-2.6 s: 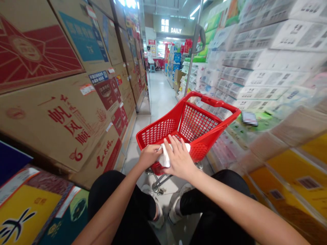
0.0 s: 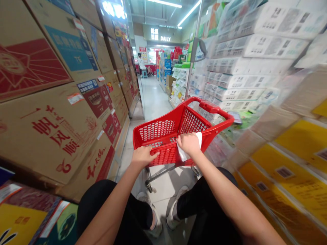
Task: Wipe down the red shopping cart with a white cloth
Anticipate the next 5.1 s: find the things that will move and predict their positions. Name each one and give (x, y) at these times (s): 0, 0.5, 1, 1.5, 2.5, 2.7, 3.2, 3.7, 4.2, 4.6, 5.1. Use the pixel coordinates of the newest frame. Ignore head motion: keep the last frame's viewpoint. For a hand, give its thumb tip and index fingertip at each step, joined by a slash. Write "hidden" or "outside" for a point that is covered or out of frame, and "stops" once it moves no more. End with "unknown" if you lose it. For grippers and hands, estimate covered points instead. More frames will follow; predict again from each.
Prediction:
white cloth: (188, 147) (201, 141) (175, 149) (203, 139) (196, 144) (175, 148) (192, 143) (182, 146) (181, 147) (205, 140) (171, 151)
right hand: (179, 137)/(182, 141) (184, 134)/(187, 138) (168, 141)/(170, 144) (187, 134)/(189, 138) (182, 135)/(185, 140) (162, 141)/(164, 146) (185, 134)/(188, 138) (170, 138)/(172, 143) (174, 138)/(178, 142) (190, 133)/(193, 138) (164, 142)/(167, 145)

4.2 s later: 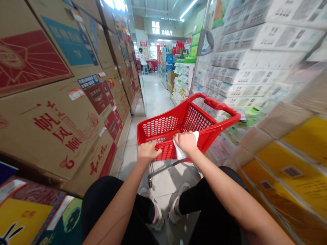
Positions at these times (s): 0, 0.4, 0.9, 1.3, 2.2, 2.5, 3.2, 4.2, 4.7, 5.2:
red shopping cart: (180, 133) (180, 135) (181, 134) (179, 134) (178, 132) (181, 131) (175, 134) (172, 135) (171, 134) (167, 132)
white cloth: (184, 145) (209, 137) (174, 149) (208, 138) (203, 136) (192, 139) (208, 136) (207, 140) (200, 140) (197, 137)
left hand: (160, 149)/(155, 146) (160, 149)/(155, 146) (161, 148)/(154, 146) (161, 148)/(155, 145) (160, 145)/(154, 142) (162, 146)/(158, 143) (154, 146)/(151, 143) (146, 144)/(143, 143) (165, 143)/(164, 135) (168, 134)/(169, 133)
right hand: (178, 135)/(181, 139) (194, 130)/(196, 135) (167, 139)/(169, 143) (199, 127)/(202, 131) (193, 127)/(196, 131) (178, 133)/(180, 137) (194, 129)/(196, 132) (198, 129)/(202, 131) (187, 134)/(187, 135) (191, 132)/(194, 129)

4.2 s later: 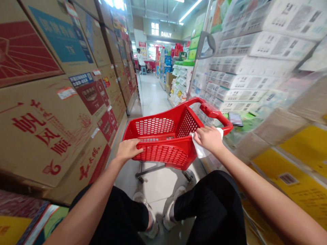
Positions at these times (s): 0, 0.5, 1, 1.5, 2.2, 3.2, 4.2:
red shopping cart: (169, 138) (167, 138) (164, 136) (160, 132) (154, 129) (151, 126) (154, 127)
white cloth: (204, 144) (197, 144) (195, 142) (195, 136) (191, 125) (172, 117) (173, 130)
left hand: (142, 148)/(138, 147) (161, 147)/(160, 139) (164, 138)/(166, 136) (155, 127)/(157, 132) (163, 129)/(163, 127) (160, 136)/(159, 128) (155, 136)/(155, 127)
right hand: (196, 133)/(199, 136) (185, 138)/(184, 139) (189, 136)/(191, 133) (197, 124)/(195, 126) (209, 100)/(199, 108) (157, 122)/(150, 123) (169, 116)/(163, 116)

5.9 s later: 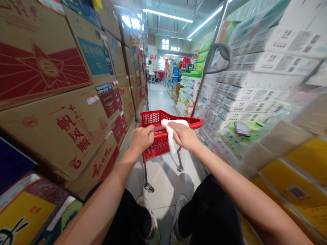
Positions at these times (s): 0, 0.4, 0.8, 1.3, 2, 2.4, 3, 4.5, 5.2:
white cloth: (173, 133) (173, 135) (166, 138) (175, 135) (182, 139) (184, 139) (181, 138) (182, 141) (183, 144)
left hand: (150, 132)/(151, 135) (149, 131)/(151, 134) (150, 131)/(153, 131) (150, 133)/(152, 131) (141, 132)/(143, 130) (149, 129)/(148, 131) (165, 138)/(153, 132) (161, 139)/(150, 130) (139, 126)/(140, 128)
right hand: (176, 131)/(169, 124) (175, 131)/(169, 125) (164, 135)/(160, 129) (176, 126)/(174, 121) (187, 127)/(185, 126) (189, 126)/(187, 127) (180, 137)/(181, 123) (182, 134)/(180, 125) (197, 140)/(189, 136)

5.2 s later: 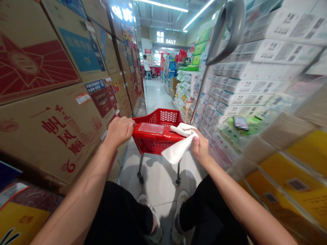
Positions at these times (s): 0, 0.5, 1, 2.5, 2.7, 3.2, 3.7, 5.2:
red shopping cart: (160, 133) (167, 136) (175, 137) (173, 140) stops
white cloth: (181, 142) hidden hidden (192, 152) (197, 152) (158, 150) (199, 154) (175, 152)
left hand: (134, 125)/(135, 127) (164, 146)/(168, 136) (165, 139)/(161, 142) (149, 131)/(143, 132) (149, 130)/(142, 132) (148, 129)/(142, 131) (143, 129)/(137, 131) (145, 129)/(139, 132)

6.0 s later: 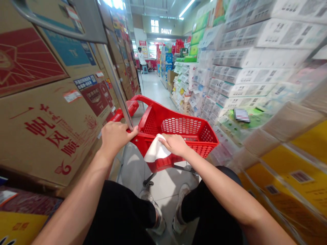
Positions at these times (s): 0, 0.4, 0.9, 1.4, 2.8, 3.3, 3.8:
red shopping cart: (170, 136) (170, 138) (167, 139) (168, 138) (158, 131) stops
white cloth: (157, 149) (175, 152) (187, 155) (182, 154) (168, 155) (167, 155) (164, 153)
left hand: (136, 128)/(128, 131) (140, 128)/(128, 112) (164, 153)/(158, 146) (160, 148)/(156, 144) (154, 133)/(151, 133) stops
right hand: (160, 140)/(163, 138) (178, 143)/(181, 142) (190, 146)/(193, 146) (184, 144)/(189, 146) (172, 149)/(175, 149) (169, 136)/(166, 144) (167, 154)/(168, 151)

